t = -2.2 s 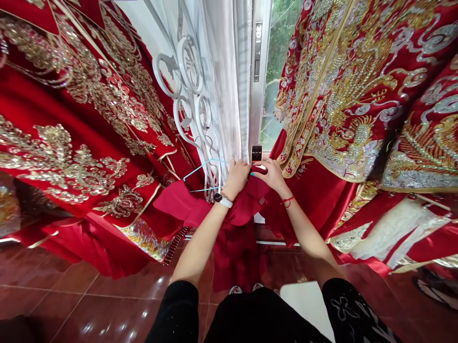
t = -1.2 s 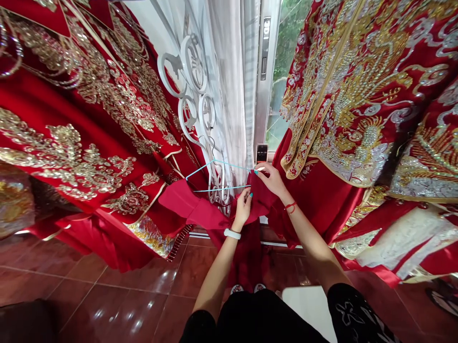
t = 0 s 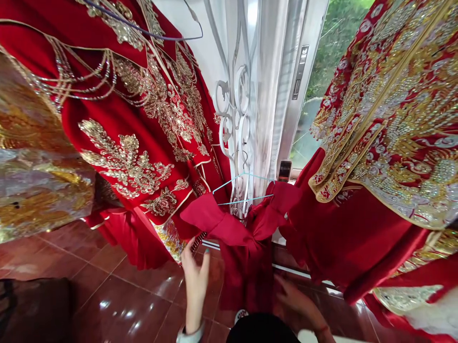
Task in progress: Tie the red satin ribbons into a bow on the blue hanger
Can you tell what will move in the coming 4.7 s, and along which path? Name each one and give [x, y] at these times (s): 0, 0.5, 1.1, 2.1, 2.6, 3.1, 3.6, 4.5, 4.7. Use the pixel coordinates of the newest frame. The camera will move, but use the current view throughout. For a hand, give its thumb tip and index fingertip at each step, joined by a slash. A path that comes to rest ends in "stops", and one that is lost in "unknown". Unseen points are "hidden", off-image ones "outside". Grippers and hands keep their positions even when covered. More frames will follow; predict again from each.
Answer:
red satin dress with straps: [247, 240] [246, 243] [246, 245] [246, 240] [246, 259] [247, 259] [249, 261] [235, 260] [232, 263]
left hand: [204, 252]/[194, 241] [210, 200]/[210, 190] [210, 198]/[203, 193] [186, 201]/[189, 195] [197, 230]/[196, 227] [205, 234]/[204, 240] [210, 237]/[211, 225] [204, 238]/[204, 230] [203, 237]/[203, 230]
right hand: [271, 279]/[268, 267] [275, 188]/[275, 180] [282, 190]/[278, 185] [293, 190]/[287, 185] [290, 215]/[285, 212] [284, 214]/[279, 214] [288, 217]/[290, 225] [245, 197]/[249, 205] [246, 194]/[252, 202]

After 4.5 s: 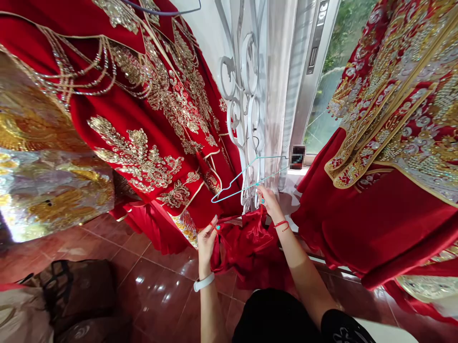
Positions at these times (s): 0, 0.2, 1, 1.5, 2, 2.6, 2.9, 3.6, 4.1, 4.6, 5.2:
red satin dress with straps: [248, 246] [246, 248] [252, 248] [258, 249] [260, 246] [262, 244] [275, 243] [272, 241] [267, 241] [264, 239] [261, 240]
light blue wire hanger: [250, 175] [251, 177] [268, 182] [275, 183] [276, 182] [273, 185] [279, 187] [274, 185] [269, 183] [265, 182] [261, 183]
left hand: [218, 227]/[217, 219] [217, 226]/[216, 218] [233, 197]/[231, 195] [236, 200]/[233, 196] [232, 202]/[235, 189] [225, 192]/[227, 191] [225, 191]/[226, 191] [225, 191]/[226, 192] [228, 192]/[228, 187] [234, 257]/[234, 255] [211, 237]/[209, 233]
right hand: [256, 186]/[260, 194] [257, 182]/[264, 190] [263, 191]/[266, 191] [266, 192]/[270, 194] [266, 193]/[271, 196] [309, 191]/[306, 188] [320, 180]/[319, 178] [296, 176]/[293, 177] [291, 177]/[287, 168] [293, 175]/[283, 172] [288, 181]/[281, 178]

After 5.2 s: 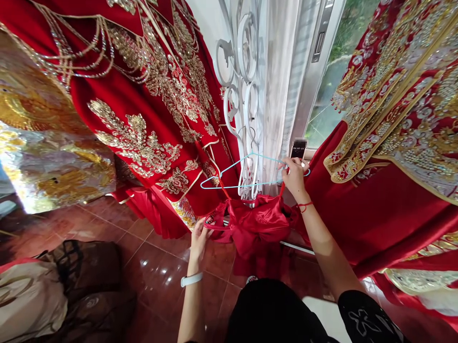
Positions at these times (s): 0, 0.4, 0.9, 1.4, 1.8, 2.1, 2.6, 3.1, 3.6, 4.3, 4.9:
red satin dress with straps: [255, 229] [252, 230] [254, 228] [251, 233] [250, 231] [248, 230] [253, 230] [256, 230] [258, 231] [262, 230] [266, 227]
left hand: [207, 223]/[206, 220] [214, 236]/[205, 240] [204, 220]/[203, 225] [202, 212]/[201, 204] [199, 190]/[198, 184] [215, 183]/[213, 181] [219, 186]/[217, 180] [223, 186]/[221, 179] stops
right hand: [285, 173]/[278, 170] [285, 172]/[279, 170] [285, 174]/[278, 171] [285, 174]/[278, 171] [285, 175]/[279, 173] [285, 175]/[278, 173] [285, 173]/[279, 171] [297, 203]/[296, 201] [292, 217]/[293, 216] [316, 189]/[319, 190] [321, 165]/[325, 168]

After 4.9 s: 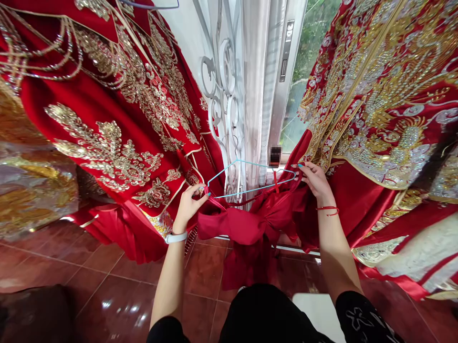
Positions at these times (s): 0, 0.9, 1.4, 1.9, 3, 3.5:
red satin dress with straps: [255, 229] [252, 228] [251, 230] [247, 226] [244, 230] [239, 224]
light blue wire hanger: [244, 178] [242, 175] [242, 176] [238, 175] [231, 177] [227, 179]
right hand: [297, 166]/[299, 169] [273, 173]/[272, 169] [275, 174]/[272, 169] [280, 170]/[275, 162] [231, 159]/[236, 166] [230, 160]/[237, 167]

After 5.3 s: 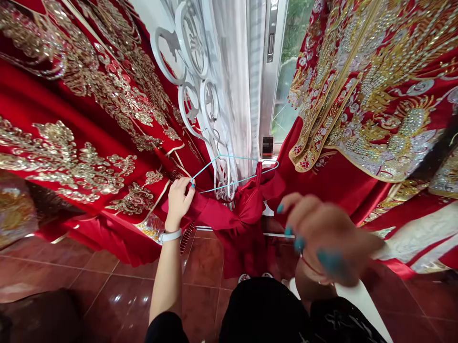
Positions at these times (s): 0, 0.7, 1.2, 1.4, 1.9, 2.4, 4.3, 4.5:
left hand: [193, 186]/[195, 186] [193, 185]/[197, 184] [259, 174]/[260, 163] [265, 165]/[263, 164] [257, 164]/[261, 167] [256, 164]/[258, 166] [211, 256]/[207, 251] [202, 220]/[186, 212]
right hand: [285, 240]/[285, 242] [281, 163]/[277, 162] [278, 164]/[274, 162] [278, 166]/[273, 166] [262, 167]/[258, 161] [259, 167]/[260, 164] [271, 243]/[268, 234] unknown

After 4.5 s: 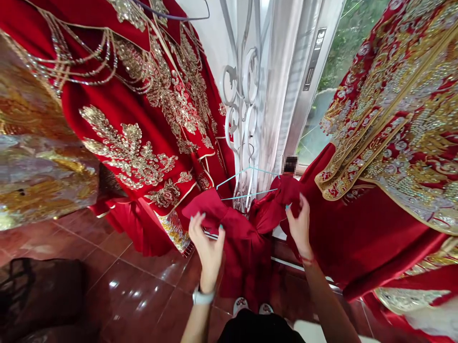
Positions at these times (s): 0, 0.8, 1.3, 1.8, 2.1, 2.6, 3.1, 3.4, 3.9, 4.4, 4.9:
red satin dress with straps: [248, 236] [250, 233] [251, 235] [255, 230] [251, 232] [254, 244] [251, 253] [252, 252] [252, 253] [244, 259] [247, 258]
light blue wire hanger: [247, 184] [250, 182] [245, 184] [246, 182] [246, 183] [267, 181] [269, 183] [269, 183] [272, 184] [264, 189] [253, 184]
left hand: [220, 225]/[207, 215] [215, 196]/[211, 187] [214, 197]/[210, 187] [212, 194]/[208, 185] [213, 193]/[207, 185] [224, 200]/[226, 195] [224, 205]/[223, 200] [229, 202]/[226, 196] [208, 200]/[213, 198] [206, 229]/[210, 231] [215, 231]/[215, 226]

